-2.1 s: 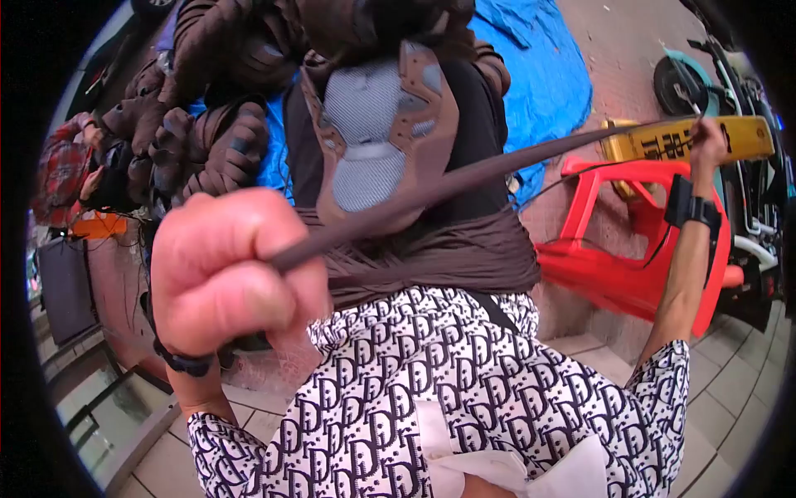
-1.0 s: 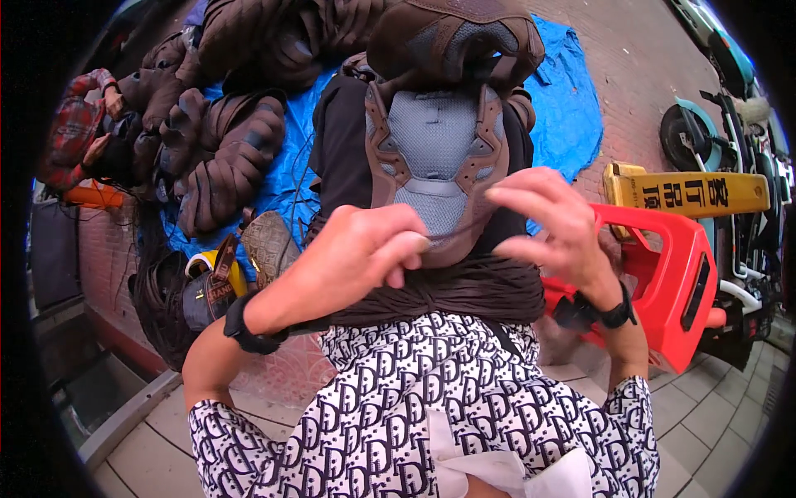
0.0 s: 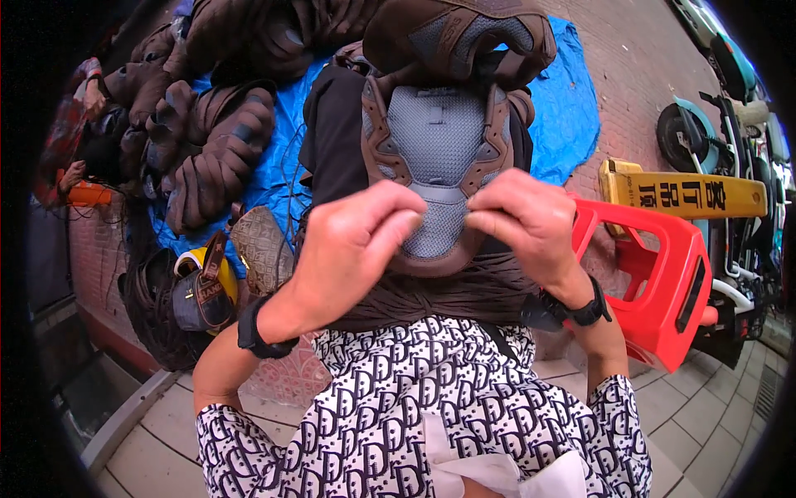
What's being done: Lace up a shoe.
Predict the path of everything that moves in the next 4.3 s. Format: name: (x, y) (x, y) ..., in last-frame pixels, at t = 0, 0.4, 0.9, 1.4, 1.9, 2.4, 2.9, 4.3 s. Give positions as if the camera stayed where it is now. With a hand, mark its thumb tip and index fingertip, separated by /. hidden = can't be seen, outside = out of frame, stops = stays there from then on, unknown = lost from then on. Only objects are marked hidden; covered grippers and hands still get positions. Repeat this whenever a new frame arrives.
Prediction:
brown and gray shoe upper: (437, 174) (438, 174) (433, 176) (443, 165) (452, 165) (455, 169) (451, 168) (433, 176)
brown shoelace: (458, 214) (445, 185) (447, 186) (467, 176) (472, 179) (472, 181) (469, 177) (438, 197)
left hand: (411, 216)/(416, 208) (424, 183)/(424, 170) (366, 218)/(360, 235) (415, 195)/(430, 167) (425, 203)/(436, 173) (426, 203)/(438, 175) (426, 204)/(433, 171) (426, 217)/(435, 178)
right hand: (471, 217)/(478, 204) (471, 191)/(485, 195) (473, 192)/(486, 194) (481, 180)/(486, 176) (488, 185)/(493, 178) (485, 186)/(493, 181) (491, 181)/(490, 169) (455, 194)/(451, 181)

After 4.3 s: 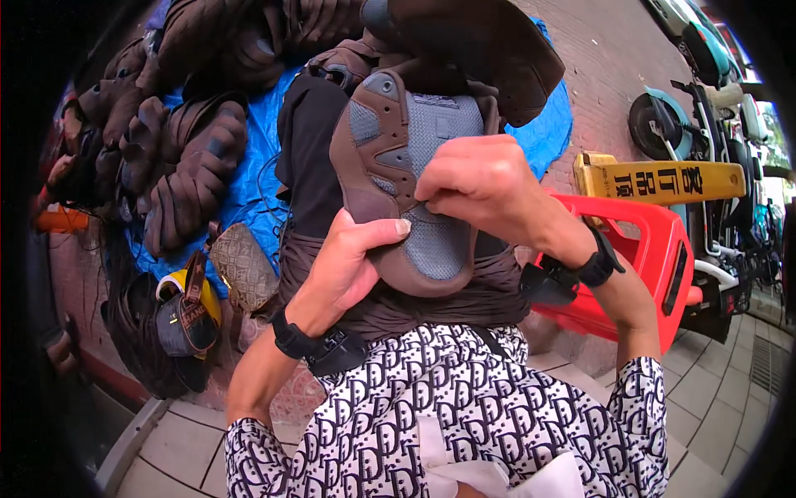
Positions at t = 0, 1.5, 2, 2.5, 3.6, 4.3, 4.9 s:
brown and gray shoe upper: (410, 182) (438, 159) (402, 116) hidden outside (390, 122) (436, 181)
brown shoelace: (417, 203) (452, 131) (416, 65) hidden (235, 107) (398, 106) (449, 188)
right hand: (434, 199)/(429, 186) (633, 136)/(626, 108) unknown

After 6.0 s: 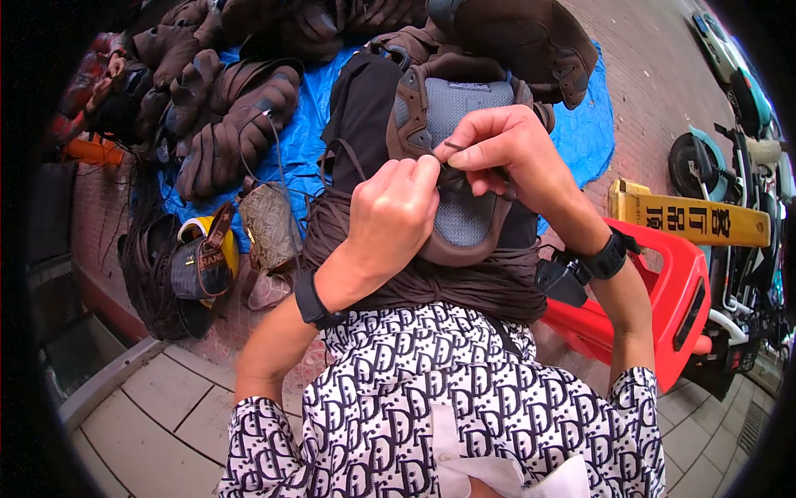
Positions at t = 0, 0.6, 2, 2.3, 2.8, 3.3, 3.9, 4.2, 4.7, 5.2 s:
brown and gray shoe upper: (458, 174) (458, 169) (470, 167) (479, 160) (477, 151) (477, 168) (473, 168) (473, 169) (468, 161) (469, 162)
brown shoelace: (453, 174) (440, 163) (482, 175) (483, 173) (484, 186) (489, 183) (480, 185) (479, 184) (484, 178) (489, 174)
left hand: (423, 181)/(430, 168) (413, 176)/(417, 152) (454, 169)/(450, 149) (452, 177)/(467, 147) (482, 188)/(487, 177) (491, 157)/(490, 152) (481, 167)/(477, 170) (479, 167)/(478, 167) (483, 165)/(488, 159) (487, 164)/(485, 160)
right hand: (454, 157)/(451, 157) (453, 158)/(449, 151) (477, 140)/(484, 128) (522, 194)/(519, 186) (478, 195)/(493, 194) (504, 200)/(503, 190) (494, 194)/(494, 191) (490, 186)/(498, 189) (487, 184)/(502, 179) (502, 178)/(512, 175)

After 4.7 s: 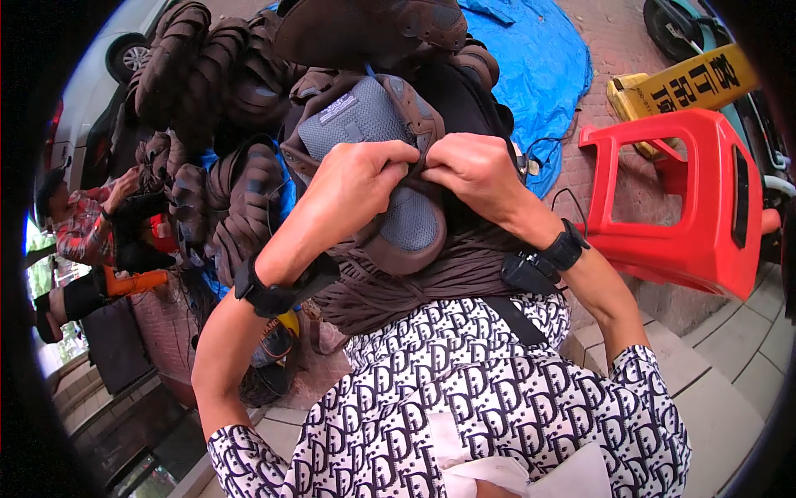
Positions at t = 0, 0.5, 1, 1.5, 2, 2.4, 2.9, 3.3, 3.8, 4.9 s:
brown and gray shoe upper: (388, 168) (386, 170) (388, 174) (376, 172) (373, 169) (373, 169) (373, 169) (366, 166) (391, 175) (395, 182)
brown shoelace: (415, 174) (416, 168) (419, 176) (387, 184) (385, 156) (367, 146) (369, 146) (363, 163) (362, 181) (389, 206)
left hand: (401, 164)/(410, 153) (404, 161)/(405, 156) (412, 176)/(412, 171) (353, 180)/(363, 183) (364, 164)/(368, 144) (361, 146)/(368, 145) (359, 151)/(362, 148) (425, 259)/(432, 211) (427, 249)/(435, 219) (380, 207)/(385, 209)
right hand: (427, 176)/(436, 163) (433, 164)/(440, 155) (434, 175)/(439, 161) (419, 180)/(419, 159) (390, 168)/(394, 158) (380, 156)/(376, 145) (376, 158)/(371, 143) (367, 150)/(368, 141) (369, 75)/(377, 72) outside

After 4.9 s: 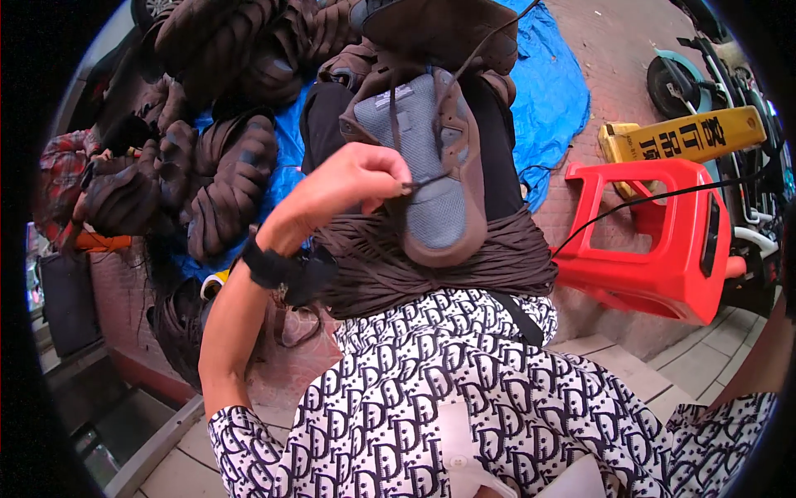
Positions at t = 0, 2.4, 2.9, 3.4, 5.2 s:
brown and gray shoe upper: (425, 164) (420, 139) (395, 134) (395, 134) (401, 146)
brown shoelace: (425, 182) (420, 145) (488, 53) (374, 130) (403, 130)
left hand: (401, 189)/(404, 192) (392, 148)/(400, 139) (486, 83)/(485, 76) (225, 185)/(252, 186) (359, 169)/(368, 147)

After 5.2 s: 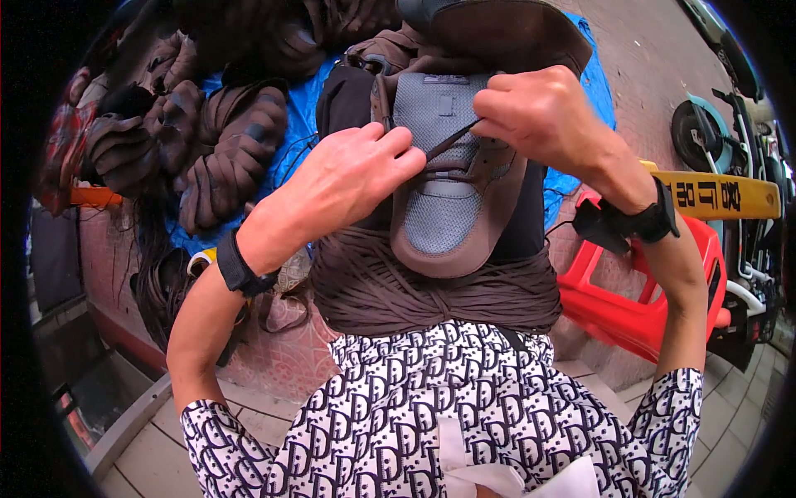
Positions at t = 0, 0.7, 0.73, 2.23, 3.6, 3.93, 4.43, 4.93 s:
brown and gray shoe upper: (450, 172) (461, 164) (460, 163) (448, 162) (457, 152) (445, 145) (436, 151) (439, 155)
brown shoelace: (445, 149) (462, 159) (462, 157) (446, 158) (456, 145) (446, 139) (436, 145) (439, 156)
left hand: (392, 177)/(407, 158) (409, 169)/(404, 152) (410, 169)/(404, 153) (335, 148)/(346, 137) (169, 104)/(183, 80) (118, 101)/(126, 83) (113, 106)/(115, 101) (102, 135)/(106, 133)
right hand: (485, 125)/(499, 114) (549, 174)/(546, 169) (550, 164)/(544, 164) (580, 163)/(574, 173) (674, 140)/(667, 115) (702, 142)/(702, 128) (693, 147)/(695, 140) (745, 212)/(745, 203)

